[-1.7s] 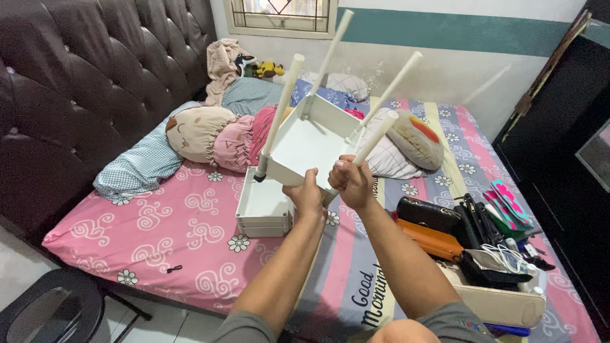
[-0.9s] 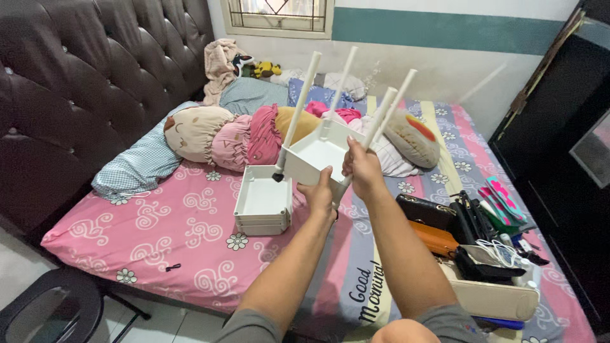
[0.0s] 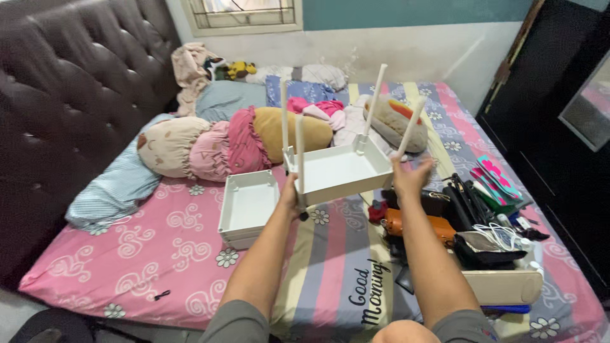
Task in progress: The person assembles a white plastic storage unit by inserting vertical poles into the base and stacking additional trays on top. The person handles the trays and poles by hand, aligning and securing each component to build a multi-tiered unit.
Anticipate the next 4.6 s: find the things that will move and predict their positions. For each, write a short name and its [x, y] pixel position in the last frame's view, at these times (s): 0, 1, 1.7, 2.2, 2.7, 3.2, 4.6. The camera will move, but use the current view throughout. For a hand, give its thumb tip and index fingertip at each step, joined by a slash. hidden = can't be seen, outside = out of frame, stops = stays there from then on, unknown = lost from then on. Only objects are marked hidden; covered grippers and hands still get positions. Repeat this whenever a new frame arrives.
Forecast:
white wheeled base tray with poles: [339, 173] [320, 199] [320, 203] [325, 217] [324, 217] [326, 223] [328, 227]
left hand: [297, 173]/[311, 176] [286, 177]/[284, 184] [278, 174]/[285, 186] [283, 186]/[290, 193] [278, 147]/[281, 150] [286, 157]/[293, 166] [278, 196]/[265, 167]
right hand: [394, 158]/[423, 157] [352, 175]/[353, 177] [361, 168]/[356, 179] [374, 184]/[368, 191] [370, 142]/[368, 143] [362, 153]/[355, 164] [341, 195]/[348, 163]

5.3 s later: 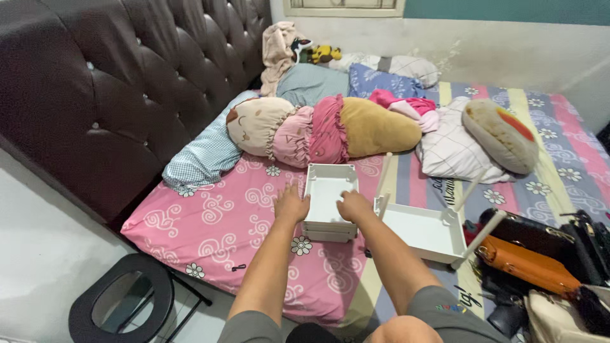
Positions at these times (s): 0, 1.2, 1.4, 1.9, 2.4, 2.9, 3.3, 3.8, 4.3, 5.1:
white plastic tray: [331, 195] [327, 183] [326, 184] [313, 149] [390, 95] [474, 135] [446, 120] [434, 142] [416, 164] [421, 168]
left hand: [309, 197]/[294, 180] [302, 205]/[299, 199] [302, 206]/[299, 201] [296, 186]/[293, 181] [356, 160]/[355, 147] [417, 146]/[404, 140] [407, 149]/[406, 143] [396, 151]/[396, 150] [376, 156]/[379, 163] [370, 167]/[385, 167]
right hand: [339, 202]/[344, 197] [336, 212]/[348, 212] [336, 213]/[349, 210] [336, 176]/[354, 153] [469, 143]/[464, 133] [537, 173]/[526, 163] [569, 170]/[522, 158] [517, 163]/[508, 153] [494, 174]/[480, 178] [492, 178]/[480, 184]

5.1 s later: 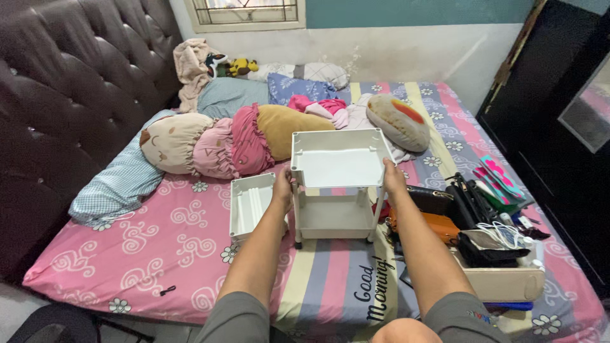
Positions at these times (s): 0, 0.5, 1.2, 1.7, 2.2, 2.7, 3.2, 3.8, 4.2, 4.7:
left hand: [286, 165]/[300, 163] [289, 172]/[298, 175] [289, 171]/[297, 181] [290, 173]/[287, 190] [289, 170]/[285, 177] [348, 175]/[349, 163] [378, 181]/[385, 169] [378, 184]/[385, 171] [335, 166]/[337, 160] [295, 189]/[292, 182]
right hand: [385, 159]/[380, 166] [383, 163]/[382, 167] [386, 168]/[380, 174] [384, 169]/[382, 186] [380, 189]/[379, 182] [376, 192]/[381, 187] [375, 196]/[376, 193] [374, 199]/[377, 198] [379, 172]/[389, 163] [294, 181]/[289, 172]

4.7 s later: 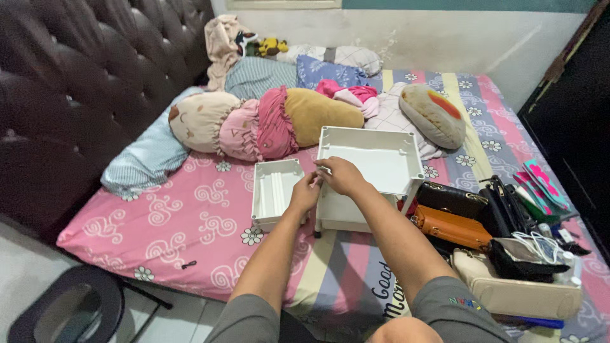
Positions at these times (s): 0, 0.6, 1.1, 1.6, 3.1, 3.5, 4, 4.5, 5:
white wheeled base tray with poles: [349, 213] [353, 213] [351, 213] [360, 212] [367, 215] [360, 218] [359, 223] [358, 227] [359, 228]
white plastic tray: [371, 163] [372, 161] [371, 165] [368, 162] [358, 164] [350, 160] [350, 163] [332, 168] [334, 168]
left hand: [320, 180]/[317, 173] [321, 180]/[320, 176] [321, 182]/[319, 179] [350, 161]/[349, 160] [410, 180]/[396, 190] [396, 181]/[389, 171] [373, 189]/[374, 181] [386, 160]/[386, 145] [381, 159]/[387, 144]
right hand: [320, 173]/[316, 163] [327, 174]/[320, 165] [328, 177]/[321, 167] [417, 179]/[416, 171] [403, 197]/[404, 197] [387, 200]/[387, 196] [403, 167]/[391, 176] [389, 174]/[379, 178] [389, 173]/[380, 179]

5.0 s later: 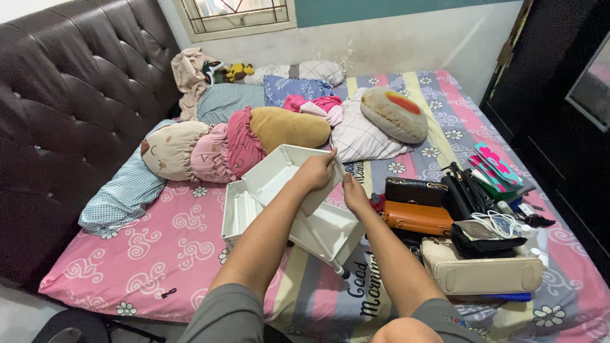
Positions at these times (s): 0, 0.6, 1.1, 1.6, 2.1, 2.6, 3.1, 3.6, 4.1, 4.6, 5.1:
white plastic tray: [291, 177] [290, 179] [291, 180] [293, 177] [290, 179] [290, 180] [294, 184] [326, 188] [363, 186] [372, 187] [372, 189]
left hand: [332, 162]/[336, 147] [333, 165]/[339, 149] [333, 165]/[340, 152] [335, 165]/[343, 151] [333, 167]/[340, 153] [333, 170]/[341, 155] [347, 172]/[347, 159] [280, 184]/[276, 173] [295, 178]/[301, 177] [316, 162]/[319, 169] [319, 163]/[322, 166]
right hand: [346, 174]/[341, 182] [350, 175]/[345, 190] [350, 176]/[347, 191] [354, 176]/[351, 191] [350, 178]/[347, 193] [348, 179]/[345, 189] [358, 173]/[348, 186] [373, 145]/[378, 143] [311, 156]/[319, 144] [332, 152]/[333, 148] [328, 153]/[327, 152]

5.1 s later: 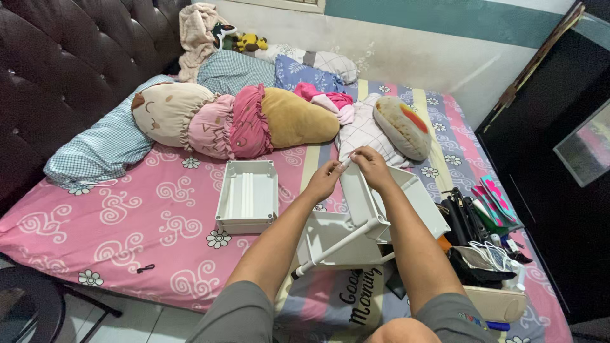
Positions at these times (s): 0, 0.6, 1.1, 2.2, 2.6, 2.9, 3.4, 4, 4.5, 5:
white wheeled base tray with poles: [340, 241] [340, 241] [341, 244] [347, 244] [337, 240] [341, 242] [341, 241] [339, 236] [336, 218] [332, 216]
white plastic tray: [394, 205] [392, 203] [394, 205] [352, 199] [347, 195] [348, 198] [347, 195] [350, 189] [344, 173] [341, 172]
left hand: [342, 167]/[342, 170] [341, 167]/[343, 173] [330, 179]/[325, 195] [314, 168]/[310, 168] [310, 158]/[304, 146] [319, 157]/[308, 153] [315, 155]/[304, 158] [297, 184]/[307, 193] [293, 172]/[299, 177] [293, 171]/[302, 173]
right hand: [354, 158]/[351, 157] [351, 160]/[347, 160] [348, 157]/[347, 156] [377, 160]/[382, 148] [391, 166]/[396, 165] [382, 164]/[389, 167] [381, 163]/[387, 159] [389, 178]/[395, 177] [396, 185]/[380, 184] [389, 186]/[381, 182]

